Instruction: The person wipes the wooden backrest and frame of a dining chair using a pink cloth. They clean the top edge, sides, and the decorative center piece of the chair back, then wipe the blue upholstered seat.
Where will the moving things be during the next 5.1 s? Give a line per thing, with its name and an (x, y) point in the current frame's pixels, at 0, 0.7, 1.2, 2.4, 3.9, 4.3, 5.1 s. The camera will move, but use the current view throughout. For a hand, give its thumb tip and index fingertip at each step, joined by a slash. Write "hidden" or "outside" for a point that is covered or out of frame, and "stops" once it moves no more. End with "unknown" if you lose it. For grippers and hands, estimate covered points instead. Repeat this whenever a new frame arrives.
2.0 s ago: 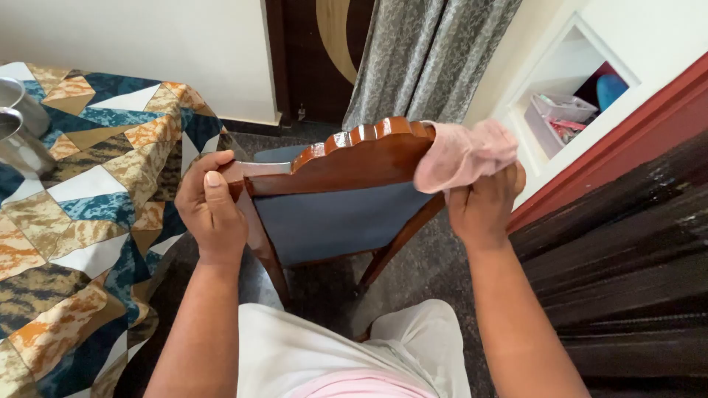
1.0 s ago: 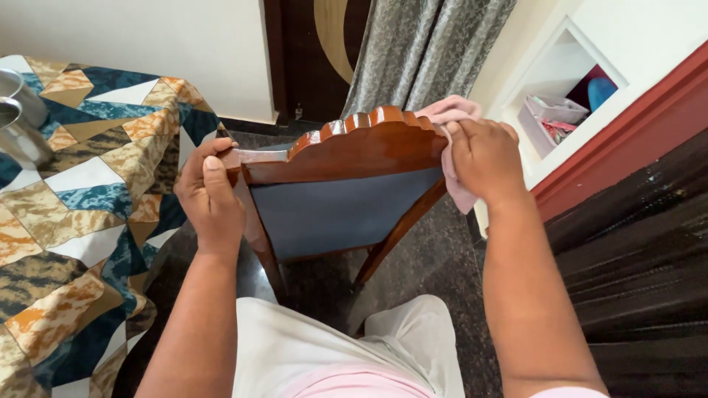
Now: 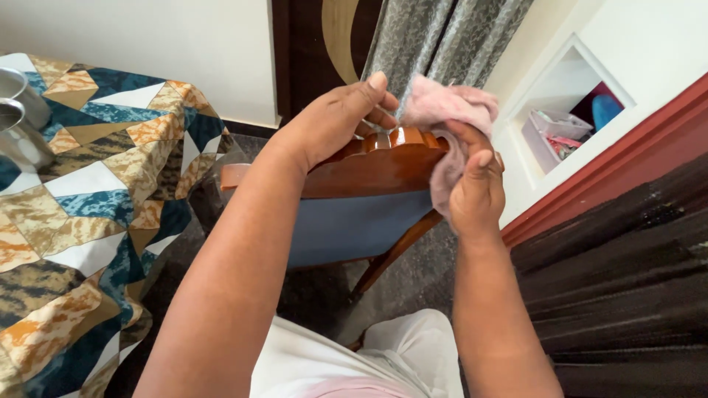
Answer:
pink cloth: (447, 116) (473, 140) (470, 138) (400, 117) (445, 135) (447, 138) (427, 146)
left hand: (379, 79)/(395, 109) (366, 68)/(389, 99) (375, 71)/(391, 96) (360, 66)/(379, 85) (366, 76)/(386, 105) (372, 80)/(389, 107) (363, 72)/(385, 100)
right hand: (489, 160)/(447, 127) (470, 170)/(466, 143) (474, 144)/(468, 139) (381, 154)/(387, 129) (434, 183)/(448, 152) (431, 180)/(441, 148) (415, 177)/(436, 134)

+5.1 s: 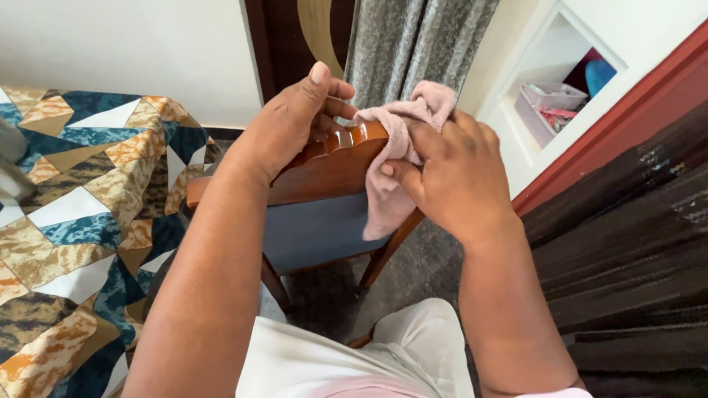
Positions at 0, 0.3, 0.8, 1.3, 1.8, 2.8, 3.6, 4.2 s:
pink cloth: (399, 138) (413, 140) (410, 139) (457, 188) (470, 194) (427, 183) (431, 172) (430, 176)
left hand: (320, 69)/(353, 95) (325, 69)/(354, 97) (323, 66)/(353, 94) (325, 66)/(354, 92) (329, 70)/(354, 94) (330, 76)/(351, 100) (334, 78)/(354, 102) (332, 82)/(352, 107)
right hand: (390, 172)/(407, 125) (398, 188)/(417, 132) (413, 155)/(407, 122) (479, 209)/(468, 202) (475, 215)/(474, 200) (419, 192)/(425, 163) (422, 166)/(434, 134) (426, 179)/(433, 153)

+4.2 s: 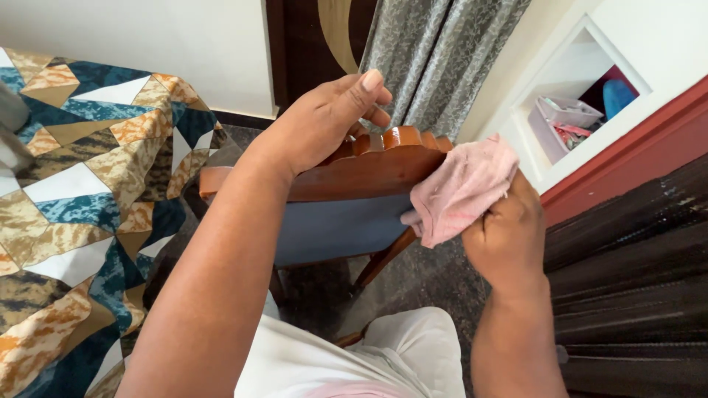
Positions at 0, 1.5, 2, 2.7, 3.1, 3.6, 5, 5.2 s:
pink cloth: (462, 186) (449, 195) (447, 199) (468, 160) (473, 157) (473, 179) (497, 129) (486, 144)
left hand: (372, 76)/(386, 104) (386, 106)/(391, 119) (381, 102)/(391, 119) (377, 227)/(349, 209) (384, 279)/(366, 264) outside outside unknown
right hand: (458, 189)/(468, 162) (411, 194)/(449, 148) (413, 200)/(441, 160) (432, 147)/(434, 124) (438, 147)/(435, 128) (439, 163)/(437, 147) (458, 131)/(469, 117) (450, 129)/(464, 116)

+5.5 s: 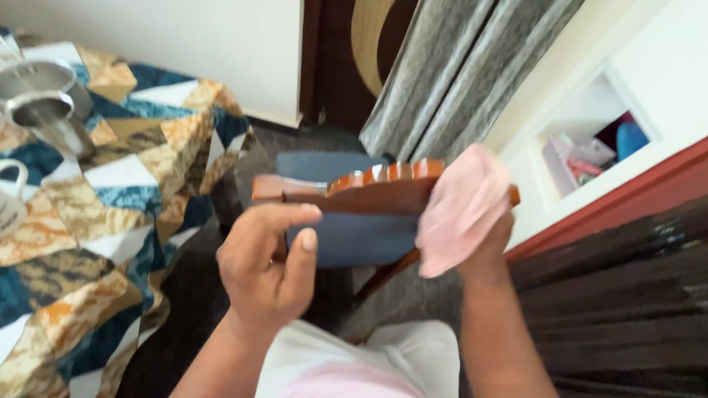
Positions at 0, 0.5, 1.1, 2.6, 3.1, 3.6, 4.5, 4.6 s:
pink cloth: (462, 208) (405, 181) (314, 291) (370, 192) (358, 186) (371, 171) (369, 178) (359, 172)
left hand: (315, 233)/(313, 217) (360, 209)/(346, 164) (323, 270)/(338, 260) (397, 199)/(412, 170) (439, 195)/(429, 170) (425, 187)/(431, 152) (371, 187)/(385, 161) (384, 190)/(383, 156)
right hand: (421, 148)/(437, 136) (385, 186)/(415, 153) (357, 289)/(349, 277) (456, 158)/(462, 150) (458, 153)/(461, 144) (455, 155)/(462, 141) (454, 150)/(461, 144) (454, 149)/(461, 142)

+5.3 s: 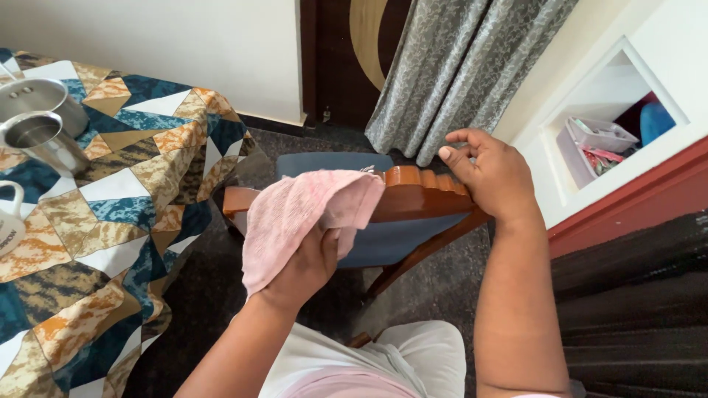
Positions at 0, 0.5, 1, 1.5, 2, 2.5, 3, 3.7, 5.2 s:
pink cloth: (308, 210) (304, 179) (318, 207) (312, 203) (251, 203) (287, 204) (256, 203) (271, 209) (289, 206)
left hand: (332, 226)/(318, 193) (372, 211)/(333, 176) (348, 227)/(345, 204) (338, 221)/(320, 178) (297, 213)/(287, 189) (315, 208)/(303, 183) (265, 200)/(263, 180) (305, 209)/(303, 187) (371, 203)/(361, 161)

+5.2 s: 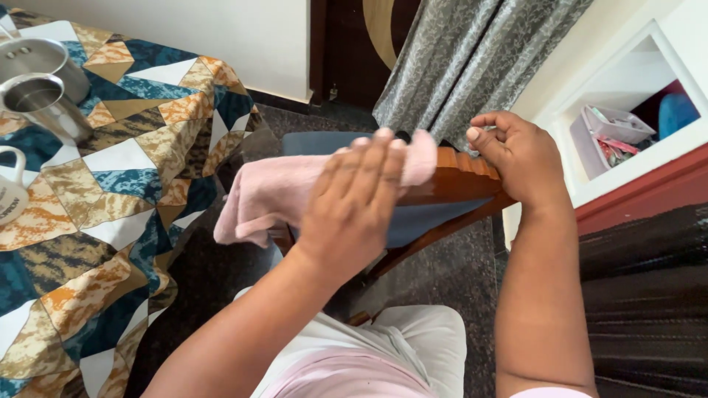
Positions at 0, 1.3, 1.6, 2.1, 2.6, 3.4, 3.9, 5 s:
pink cloth: (310, 186) (310, 185) (308, 187) (331, 185) (333, 185) (310, 170) (291, 156) (272, 189)
left hand: (393, 186)/(386, 142) (432, 177)/(423, 142) (443, 188)/(429, 142) (486, 171)/(459, 167) (477, 183)/(470, 181) (338, 176)/(311, 169) (289, 174)/(274, 150) (261, 186)/(254, 155)

